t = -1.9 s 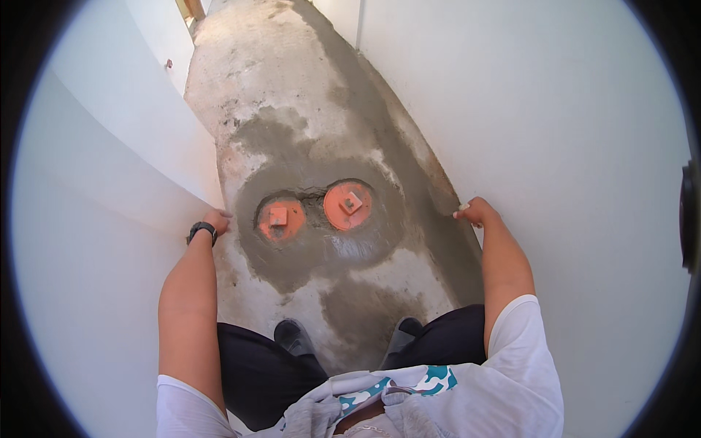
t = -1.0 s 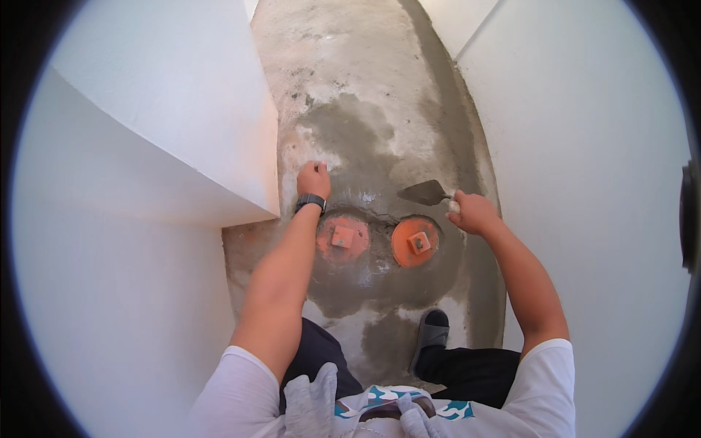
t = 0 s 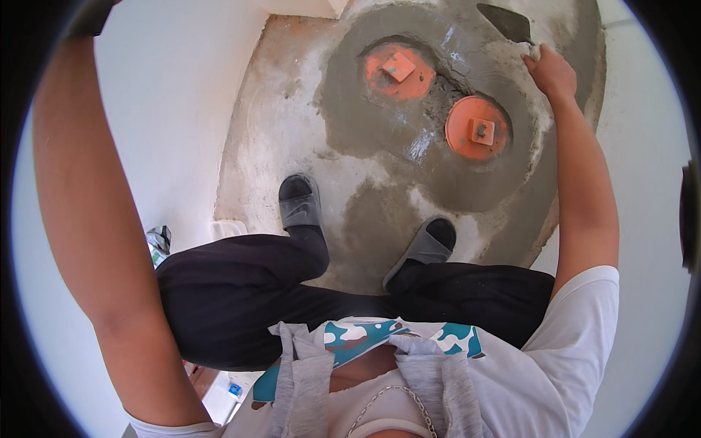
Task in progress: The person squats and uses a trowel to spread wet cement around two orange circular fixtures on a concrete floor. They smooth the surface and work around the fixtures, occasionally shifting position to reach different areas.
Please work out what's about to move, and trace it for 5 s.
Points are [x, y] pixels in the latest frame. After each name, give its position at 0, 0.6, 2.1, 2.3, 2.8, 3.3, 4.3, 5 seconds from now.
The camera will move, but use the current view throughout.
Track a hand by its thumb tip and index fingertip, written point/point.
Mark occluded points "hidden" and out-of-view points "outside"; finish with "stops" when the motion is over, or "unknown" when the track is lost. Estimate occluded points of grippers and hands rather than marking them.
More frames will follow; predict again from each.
metal trowel with pale handle: [515, 28] [547, 71] [574, 109] [572, 84] [576, 53] [572, 66] [577, 66] [576, 70]
left hand: outside [226, 76]/[229, 80] [238, 66]/[235, 72] [226, 72]/[223, 78] [233, 91]/[230, 91] [265, 115]/[262, 102] [255, 130]/[252, 117] [257, 125]/[253, 113]
right hand: [527, 56]/[542, 56] [559, 98]/[573, 85] [572, 110]/[570, 118] [581, 78]/[573, 78] [577, 38]/[564, 33] [572, 53]/[556, 40] [578, 56]/[566, 51] [575, 58]/[558, 48]

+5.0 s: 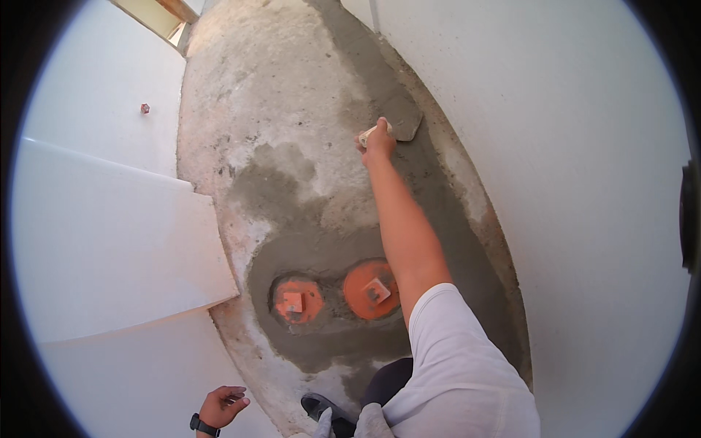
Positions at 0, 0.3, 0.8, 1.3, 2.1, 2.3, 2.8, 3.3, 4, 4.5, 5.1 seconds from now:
metal trowel with pale handle: [396, 124] [387, 104] [391, 123] [400, 143] [425, 128] [416, 126] [406, 144] [397, 131] [430, 189] [410, 138] [404, 130]
left hand: [248, 402]/[243, 392] [249, 408]/[245, 398] [250, 405]/[245, 395] [251, 403]/[246, 393] [258, 413]/[247, 399] stops
right hand: [383, 119]/[369, 128] [371, 96]/[362, 108] [378, 114]/[359, 125] [386, 135]/[367, 144] [432, 137]/[446, 134] [424, 128]/[437, 130] [413, 149]/[427, 147] [406, 138]/[420, 138] [436, 196]/[452, 194] [418, 141]/[433, 140] [412, 138]/[427, 138]

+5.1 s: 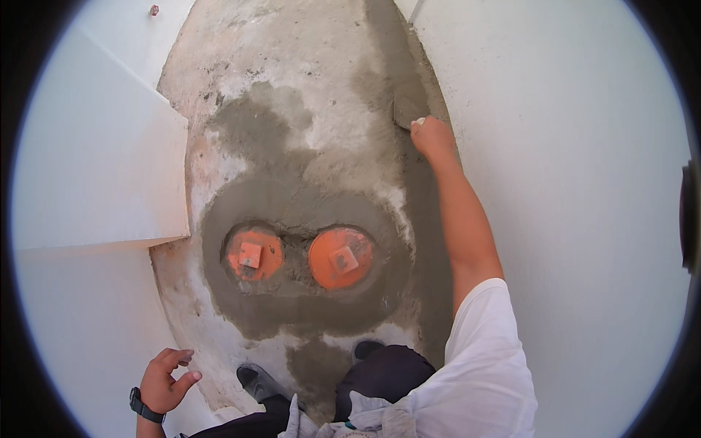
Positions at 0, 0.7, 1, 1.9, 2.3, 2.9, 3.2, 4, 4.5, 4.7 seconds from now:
metal trowel with pale handle: [409, 115] [435, 141] [421, 139] [440, 161] [424, 169] [417, 169] [393, 173] [396, 155] [404, 161] [412, 177]
left hand: [201, 378]/[190, 356] [197, 376]/[186, 354] [199, 377]/[187, 355] [200, 386]/[188, 363] [199, 385]/[187, 362] [199, 387]/[187, 364] stops
right hand: [415, 124]/[426, 129] [438, 146]/[449, 153] [426, 144]/[438, 150] [443, 171]/[452, 176] [428, 179]/[438, 185] [418, 178]/[426, 186] [401, 181]/[409, 189] [400, 162]/[409, 168] [409, 171]/[419, 176] [419, 187]/[431, 190]

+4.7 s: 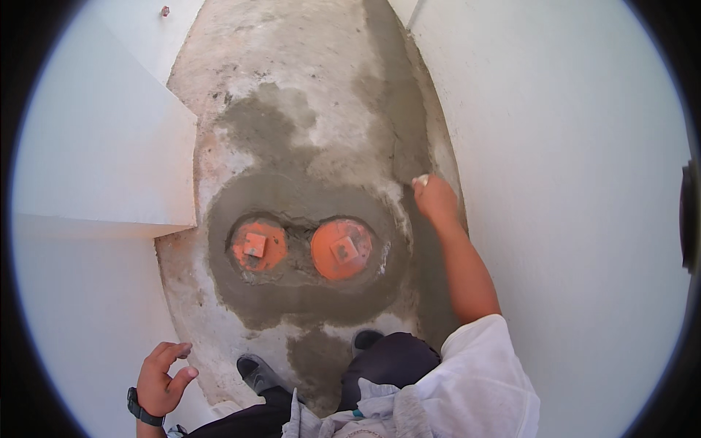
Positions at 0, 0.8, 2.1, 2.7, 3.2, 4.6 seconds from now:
metal trowel with pale handle: [410, 173] [420, 165] [450, 199] [431, 188] [429, 177] [454, 211]
right hand: [416, 182]/[428, 185] [429, 175]/[441, 175] [454, 211]/[464, 212] [438, 200]/[449, 199] [439, 187]/[450, 188] [455, 226]/[465, 228]

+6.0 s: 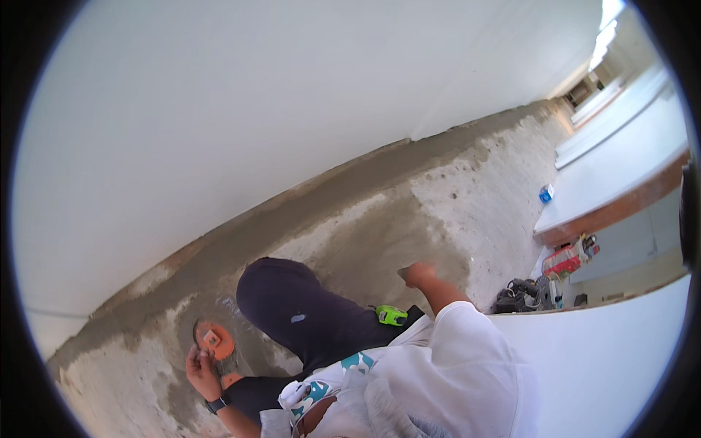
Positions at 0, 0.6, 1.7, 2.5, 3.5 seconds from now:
metal trowel with pale handle: [404, 273] [403, 268] hidden [173, 263] [161, 371]
left hand: [201, 351]/[196, 345] [209, 321]/[189, 307] [226, 426]/[209, 421] outside [204, 426]/[216, 430]
right hand: [410, 278]/[412, 276] [406, 281]/[406, 279] [398, 243]/[403, 234] [174, 252]/[183, 233] [171, 370]/[174, 368]

